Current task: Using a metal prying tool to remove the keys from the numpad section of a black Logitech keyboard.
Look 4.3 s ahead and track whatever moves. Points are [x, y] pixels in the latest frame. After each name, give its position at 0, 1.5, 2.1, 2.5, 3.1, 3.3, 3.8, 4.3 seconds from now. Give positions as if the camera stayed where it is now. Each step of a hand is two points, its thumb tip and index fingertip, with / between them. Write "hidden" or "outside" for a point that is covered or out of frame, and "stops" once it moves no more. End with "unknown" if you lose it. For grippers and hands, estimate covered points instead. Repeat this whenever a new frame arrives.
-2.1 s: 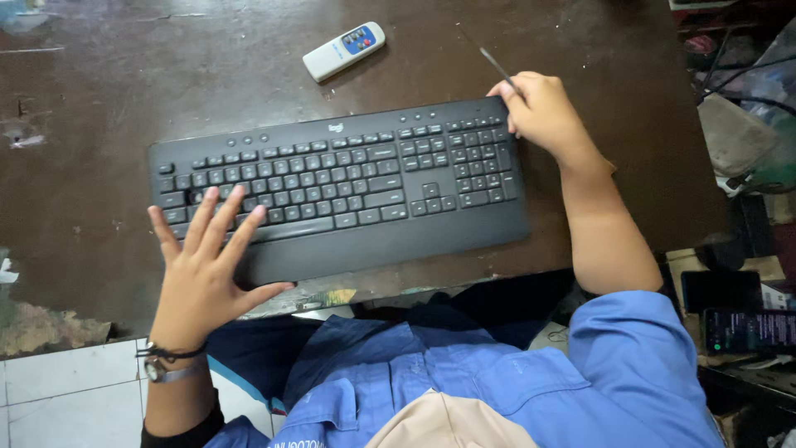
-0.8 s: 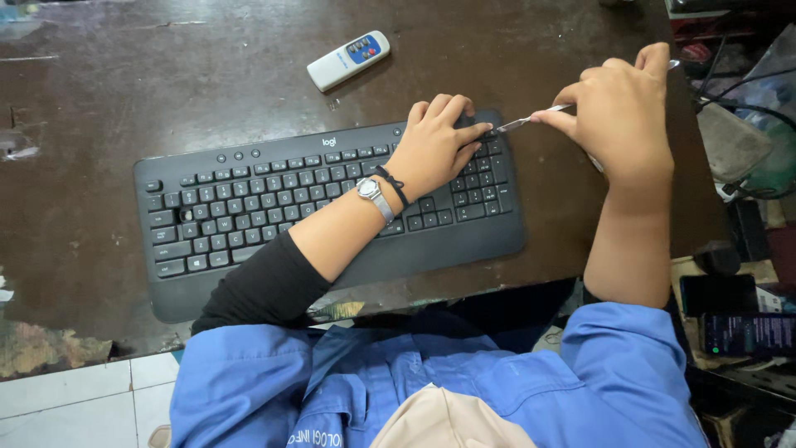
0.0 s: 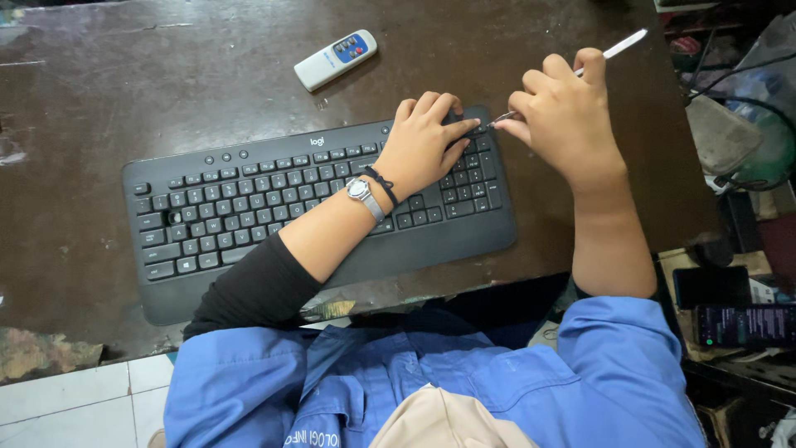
metal prying tool: [566, 78] hidden [536, 94] [550, 102] [541, 106] [543, 115] [549, 104] [553, 93]
small black keycap: [480, 128] [481, 115] [508, 100] stops
small black keycap: [474, 132] [474, 132] [474, 132] [474, 132] [474, 132] [472, 129] [468, 113] [442, 84]
left hand: [467, 140]/[477, 124] [483, 116]/[475, 90] [461, 131]/[462, 118] [463, 139]/[461, 129] [462, 141]/[463, 127] [460, 139]/[462, 127] [465, 123]/[470, 106] [435, 97]/[446, 82]
right hand: [499, 123]/[524, 111] [483, 117]/[477, 107] [513, 107]/[516, 101] [497, 128]/[507, 118] [484, 131]/[501, 124] [485, 126]/[507, 129] [478, 117]/[478, 106] [512, 98]/[514, 88]

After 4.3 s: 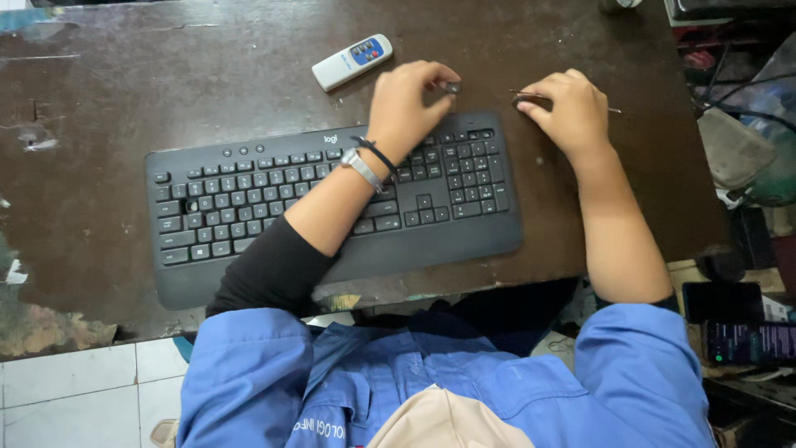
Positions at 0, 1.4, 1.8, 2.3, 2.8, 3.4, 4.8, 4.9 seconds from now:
metal prying tool: [562, 101] hidden [547, 118] [533, 128] [532, 123] [537, 114] hidden hidden
small black keycap: [516, 103] [459, 75] stops
small black keycap: [461, 137] [461, 137] [461, 137] [461, 137] [461, 137] [461, 137] [452, 67] [447, 63]
left hand: [444, 101]/[456, 86] [450, 68]/[447, 48] [458, 149]/[461, 133] [452, 145]/[452, 138] [452, 143]/[452, 136] [455, 145]/[456, 133] [423, 133]/[419, 87] [416, 145]/[412, 120]
right hand: [522, 105]/[524, 95] [493, 43]/[497, 40] [498, 123]/[503, 118] [493, 136]/[492, 122] [484, 137]/[489, 132] [478, 136]/[488, 126] [458, 72]/[456, 61] [452, 64]/[451, 53]

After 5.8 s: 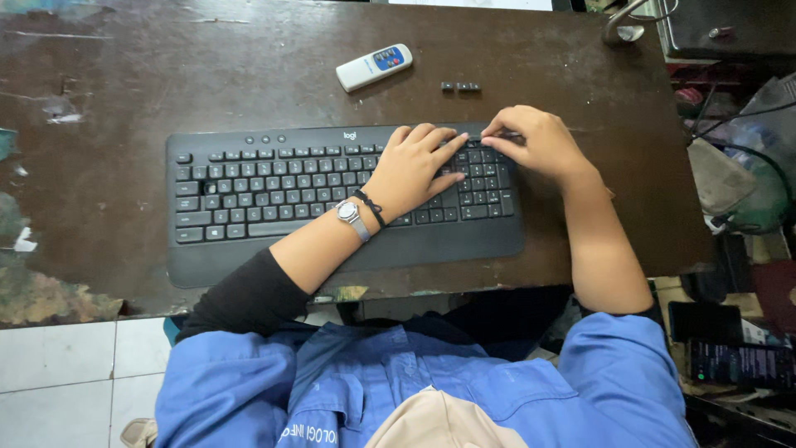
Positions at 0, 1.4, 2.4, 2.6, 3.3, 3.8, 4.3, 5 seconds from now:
metal prying tool: [529, 137] [556, 111] [575, 129] [586, 131] [585, 136] [566, 143] [562, 149] [562, 148]
small black keycap: [473, 142] [436, 87] stops
left hand: [457, 177]/[462, 142] [429, 97]/[436, 91] [476, 173]/[479, 148] [497, 181]/[498, 146] [495, 171]/[496, 152] stops
right hand: [487, 141]/[490, 133] [517, 100]/[524, 110] [521, 141]/[526, 134] [526, 150]/[536, 146] [520, 158]/[529, 151] [520, 157]/[515, 157] [521, 155]/[514, 158] [521, 157]/[523, 154]

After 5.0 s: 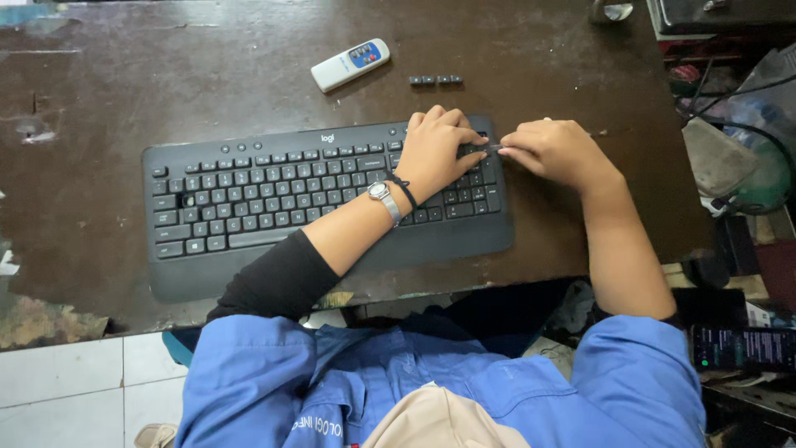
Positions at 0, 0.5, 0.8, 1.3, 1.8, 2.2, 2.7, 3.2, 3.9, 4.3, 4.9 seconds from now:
metal prying tool: [547, 138] [551, 137] [535, 117] [508, 81] [528, 78] [525, 85] [505, 80] [490, 63] [484, 50] [482, 49] [492, 48]
small black keycap: [456, 80] [456, 80] [456, 80] [456, 80] [456, 80] [456, 80] [450, 82] [441, 65] [437, 45] [436, 46] [442, 59]
small black keycap: [443, 80] [443, 80] [443, 80] [443, 80] [443, 80] [443, 80] [440, 82] [433, 66] [429, 46] stops
small black keycap: [428, 80] [428, 80] [428, 80] hidden hidden hidden [430, 82] [424, 67] [420, 44] stops
square black keycap: [488, 148] [488, 149] [482, 133] [454, 91] [458, 92] stops
left hand: [477, 161]/[477, 147] [480, 160]/[479, 146] [484, 146]/[484, 125] [448, 96]/[449, 90] [452, 100]/[453, 93] [442, 80]/[445, 71] [426, 88]/[423, 76] [423, 68]/[424, 65] [422, 49]/[418, 43] stops
right hand: [505, 150]/[508, 147] [505, 145]/[510, 146] [505, 127]/[508, 132] [482, 81]/[483, 76] [504, 76]/[503, 74] [495, 80]/[493, 80] [456, 83]/[457, 71] [448, 65]/[446, 58] [445, 49]/[442, 39] [445, 50]/[443, 42] [451, 55]/[448, 36]

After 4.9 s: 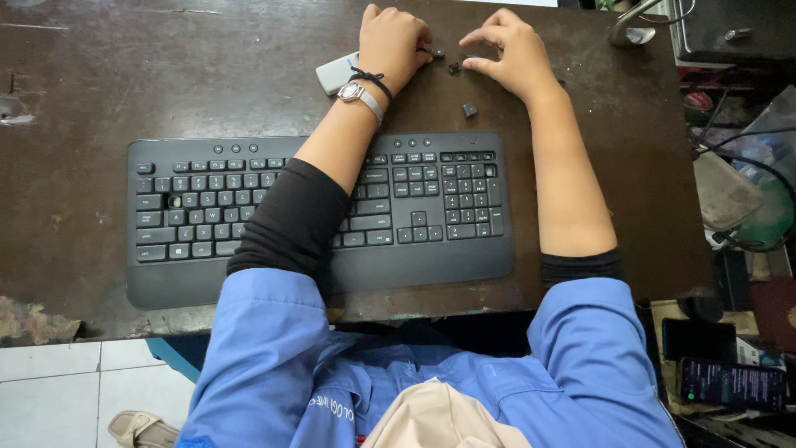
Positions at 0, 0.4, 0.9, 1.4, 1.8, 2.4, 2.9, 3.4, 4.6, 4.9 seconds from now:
small black keycap: [454, 68] [452, 61] [450, 56] [448, 54] [451, 55] [474, 63] [467, 53] stops
square black keycap: [469, 109] [469, 109] [469, 109] [469, 109] [469, 109] [469, 109] [469, 109] [469, 109] [469, 85] [469, 66]
left hand: [429, 59]/[425, 45] [419, 57]/[418, 46] [417, 51]/[416, 48] [419, 53]/[415, 48] [420, 56]/[416, 50] [427, 42]/[417, 39] [422, 58]/[422, 48] stops
right hand: [464, 65]/[462, 45] [458, 62]/[454, 56] [455, 54]/[455, 50] [453, 56]/[454, 49] [453, 55]/[452, 43] [478, 65]/[475, 61] [473, 52]/[464, 46] [468, 56]/[464, 48] [469, 91]/[474, 82] [473, 75]/[472, 61]

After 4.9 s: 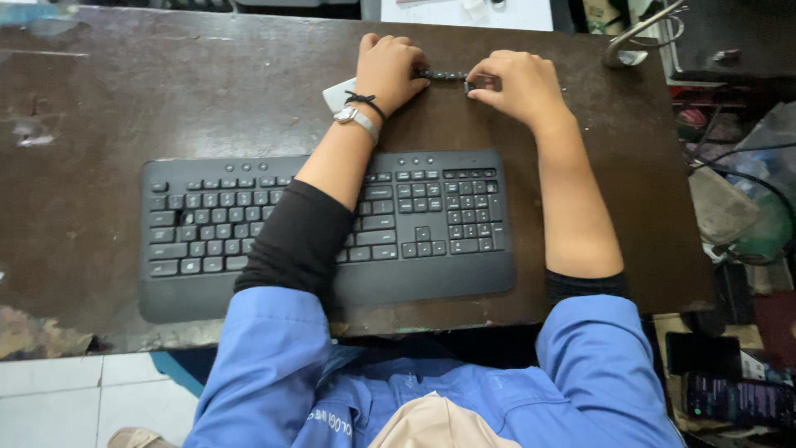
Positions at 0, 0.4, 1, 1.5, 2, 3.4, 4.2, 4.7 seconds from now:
metal prying tool: [512, 85] [506, 86] [543, 158] [548, 171] [551, 170] [499, 100] [524, 147] [541, 179]
square black keycap: [479, 187] [479, 187] [479, 187] [479, 187] [479, 187] [458, 100] [445, 91] [445, 91]
left hand: [426, 84]/[424, 71] [425, 83]/[423, 70] [495, 161]/[485, 146] [474, 194]/[475, 184] [474, 195]/[475, 181] [454, 266]/[460, 220] [458, 260]/[459, 214] [462, 259]/[460, 199]
right hand: [473, 95]/[473, 83] [469, 95]/[470, 83] [498, 163]/[511, 160] [497, 193]/[508, 179] [493, 188]/[510, 179] [461, 105]/[462, 94] [471, 93]/[461, 82] [484, 187]/[492, 182]

